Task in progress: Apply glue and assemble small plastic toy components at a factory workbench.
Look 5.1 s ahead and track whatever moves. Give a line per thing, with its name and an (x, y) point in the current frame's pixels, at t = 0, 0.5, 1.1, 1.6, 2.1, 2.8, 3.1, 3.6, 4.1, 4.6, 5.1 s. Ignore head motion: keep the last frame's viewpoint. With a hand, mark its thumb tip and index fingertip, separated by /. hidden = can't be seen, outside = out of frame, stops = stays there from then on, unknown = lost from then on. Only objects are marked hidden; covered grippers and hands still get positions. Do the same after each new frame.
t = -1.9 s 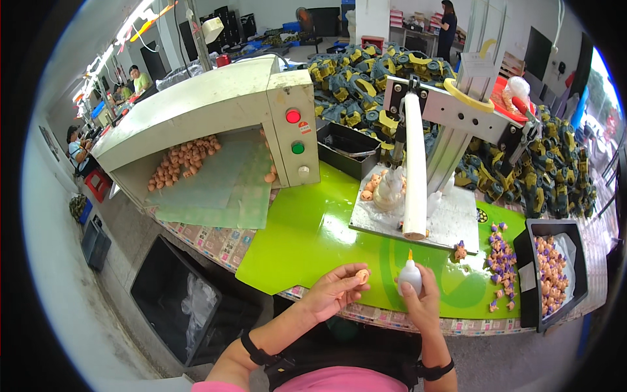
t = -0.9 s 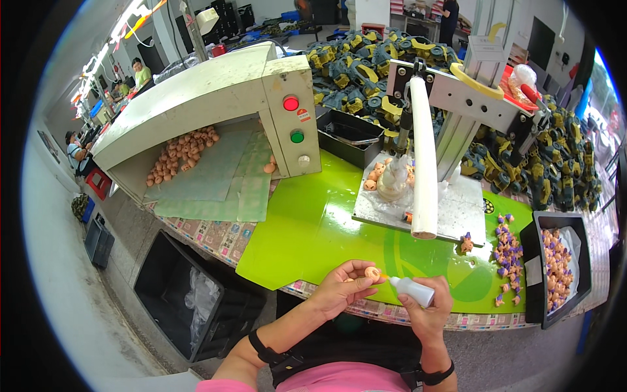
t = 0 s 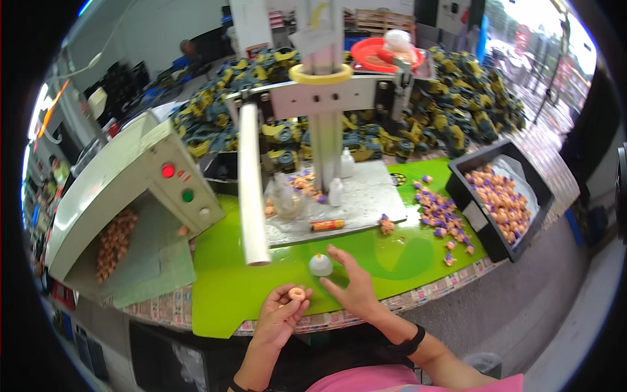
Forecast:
white press lever handle: (252, 184) (252, 184) (252, 184) (252, 184) (252, 184) (244, 13) (254, 65) (254, 65) (254, 65) (254, 65) (255, 35)
peach toy head: (297, 294) (302, 299) (334, 303) (335, 307) (327, 306) (289, 303) (252, 308) (247, 287) (269, 216) (285, 200) (293, 196)
purple and peach toy body: hidden (445, 261) (347, 301) (345, 303) (337, 301) (288, 295) (248, 300) (240, 280) (264, 211) (290, 197) (298, 191)
left hand: (297, 301)/(293, 287) (302, 304)/(299, 291) (331, 310)/(334, 294) (334, 314)/(336, 297) (326, 311)/(328, 299) (286, 309)/(285, 298) (253, 310)/(253, 299) (245, 290)/(248, 280) (272, 220)/(274, 220) (291, 201)/(284, 197) (301, 199)/(293, 192)
right hand: (329, 277)/(335, 252) (444, 266)/(445, 254) (349, 305)/(350, 294) (348, 305)/(350, 296) (338, 299)/(336, 292) (221, 57)/(216, 29) (298, 188)/(300, 178) (374, 195)/(363, 185) (505, 195)/(506, 182) (392, 208)/(387, 196) (238, 69)/(264, 31)

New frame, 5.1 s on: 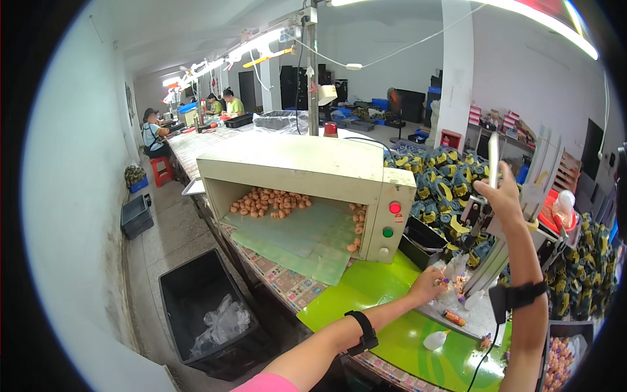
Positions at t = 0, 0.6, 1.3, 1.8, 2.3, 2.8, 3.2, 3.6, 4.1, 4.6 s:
white glue bottle with yellow nozzle: (435, 340) (435, 340) (440, 346) (433, 359) (431, 358) (434, 361) (432, 363) (433, 361) (437, 345) (436, 339)
white press lever handle: (494, 160) (474, 263) stops
peach toy head: hidden hidden (395, 343) (395, 348) (395, 347) (395, 347) (395, 348) (395, 346) (397, 346) (391, 360)
left hand: (444, 287)/(442, 279) (411, 300)/(413, 295) (392, 343)/(399, 340) (390, 349)/(397, 342) (391, 349)/(397, 343) (391, 349)/(396, 343) (390, 351)/(396, 344) (390, 348)/(396, 341) (394, 352)/(399, 343) (386, 364)/(392, 355)
right hand: (480, 181)/(500, 161) (464, 322)/(488, 296) (432, 354)/(441, 344) (414, 367)/(433, 357) (414, 366)/(431, 356) (416, 369)/(434, 359) (414, 371)/(431, 362) (415, 370)/(433, 360) (432, 352)/(445, 340) (497, 378)/(507, 368)

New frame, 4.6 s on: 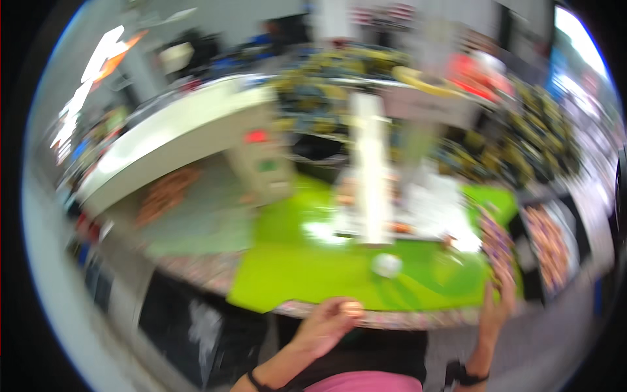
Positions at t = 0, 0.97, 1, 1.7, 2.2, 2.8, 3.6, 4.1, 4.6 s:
white press lever handle: (371, 169) (371, 169) (371, 169) (371, 169) (371, 169) (380, 4) (376, 64) stops
peach toy head: (353, 310) (373, 318) (375, 317) (376, 320) (377, 317) (350, 306) (308, 263) (368, 199) (369, 200)
purple and peach toy body: hidden (437, 299) (428, 304) (389, 320) (388, 314) (351, 298) (304, 255) (366, 192) (372, 195)
left hand: (349, 316)/(352, 303) (363, 322)/(366, 311) (367, 320)/(371, 309) (374, 328)/(377, 314) (378, 322)/(379, 316) (345, 309)/(349, 299) (307, 266)/(310, 256) (368, 204)/(366, 199) (378, 202)/(371, 194)
right hand: (489, 286)/(496, 272) (441, 302)/(440, 293) (433, 308)/(431, 298) (388, 325)/(389, 314) (388, 320)/(386, 307) (370, 45)/(364, 25) (451, 207)/(443, 198) (549, 243)/(552, 229) (426, 153)/(425, 132)

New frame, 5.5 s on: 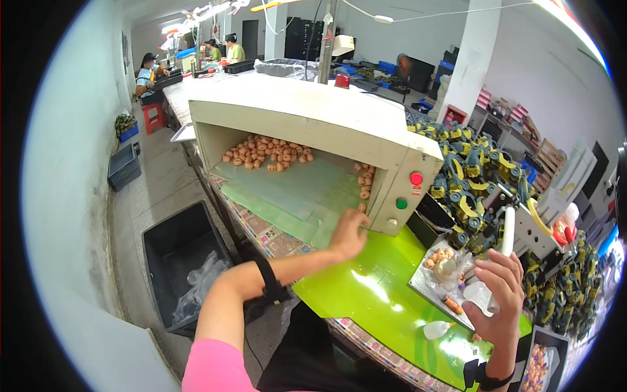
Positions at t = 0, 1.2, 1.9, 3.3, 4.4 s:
white glue bottle with yellow nozzle: (436, 329) (436, 329) (436, 329) (436, 329) (443, 365)
white press lever handle: (507, 240) (502, 241) (502, 262) stops
peach toy head: hidden hidden hidden (401, 322) (399, 342)
peach toy head: hidden hidden hidden (383, 340) (379, 352)
bunch of peach toy heads: (365, 182) (360, 200) (362, 255) (384, 273) (384, 273)
left hand: (368, 234)/(369, 224) (351, 207)/(352, 204) (361, 258)/(363, 242) (397, 318)/(405, 312) (393, 343)/(401, 333)
right hand: (465, 302)/(475, 277) (470, 298)/(474, 298) (459, 307)/(493, 288) (443, 363)/(460, 351) (427, 367)/(445, 359)

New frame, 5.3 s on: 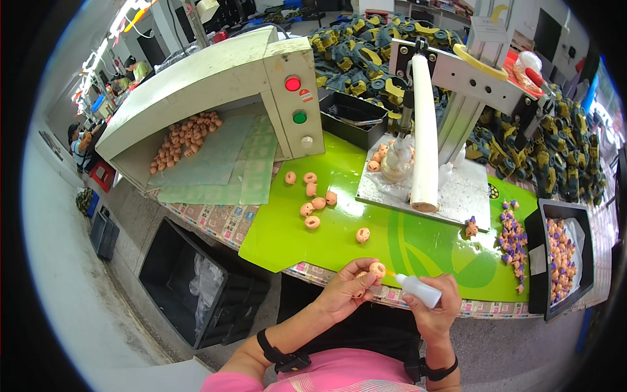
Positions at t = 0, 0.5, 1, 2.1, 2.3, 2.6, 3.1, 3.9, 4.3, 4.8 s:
white glue bottle with yellow nozzle: (420, 290) (426, 292) (408, 245) (413, 243) stops
peach toy head: (377, 269) (374, 269) (365, 267) (396, 289) (394, 292) (395, 303) (390, 290) (328, 269) (336, 245) (380, 169)
purple and peach toy body: hidden hidden hidden (414, 293) (407, 294) (407, 303) (403, 288) (324, 258) (330, 234) (379, 161)
peach toy head: (359, 292) (356, 290) (350, 289) (370, 293) (374, 293) (377, 300) hidden hidden hidden hidden
left hand: (370, 274)/(375, 262) (369, 274)/(372, 262) (360, 271)/(363, 260) (389, 290)/(396, 282) (388, 294)/(395, 287) (392, 301)/(397, 298) (384, 285)/(391, 287) (324, 270)/(332, 265) (325, 241)/(337, 238) (384, 168)/(382, 171)
right hand: (401, 296)/(423, 281) (409, 296)/(431, 283) (402, 256)/(416, 237) (421, 302)/(421, 293) (410, 308)/(410, 298) (412, 312)/(408, 304) (412, 290)/(408, 278) (442, 97)/(439, 87) (405, 182)/(394, 169) (437, 189)/(431, 180)

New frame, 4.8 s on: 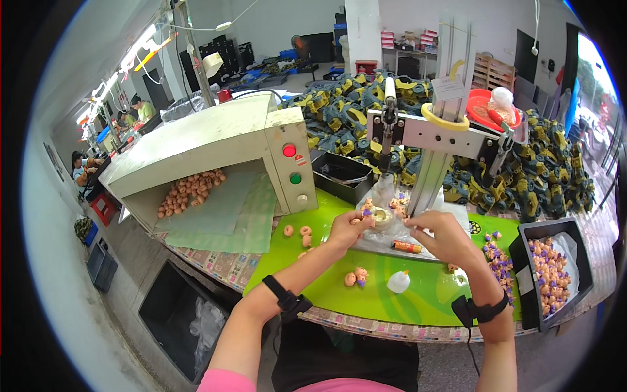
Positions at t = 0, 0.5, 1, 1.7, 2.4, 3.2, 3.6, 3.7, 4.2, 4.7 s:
white glue bottle with yellow nozzle: (398, 282) (398, 282) (398, 282) (398, 282) (412, 302) (403, 315) (402, 314) (403, 314) (408, 314) (400, 291)
white press lever handle: (390, 89) (390, 89) (413, 75) (392, 190) stops
peach toy head: hidden hidden hidden hidden (339, 305) (348, 309) (348, 309) (347, 309) (345, 309) (337, 324)
peach toy head: (350, 279) (350, 279) (350, 279) (354, 274) (355, 297) (364, 306) (364, 307) (364, 307) (362, 306) (353, 307)
left hand: (371, 218)/(370, 221) (382, 217)/(376, 212) (382, 219)/(376, 215) (359, 282)/(352, 269) (352, 298)/(358, 289) (368, 315)/(367, 301) (368, 316)/(367, 303) (368, 315)/(368, 303) (366, 315)/(366, 302) (347, 312)/(355, 300)
right hand: (416, 233)/(410, 225) (409, 204)/(407, 192) (376, 91)/(389, 59) (414, 285)/(438, 257) (401, 308)/(414, 292) (387, 325)/(406, 309) (386, 324)/(405, 308) (387, 322)/(406, 307) (393, 320)/(410, 307) (399, 299)/(410, 281)

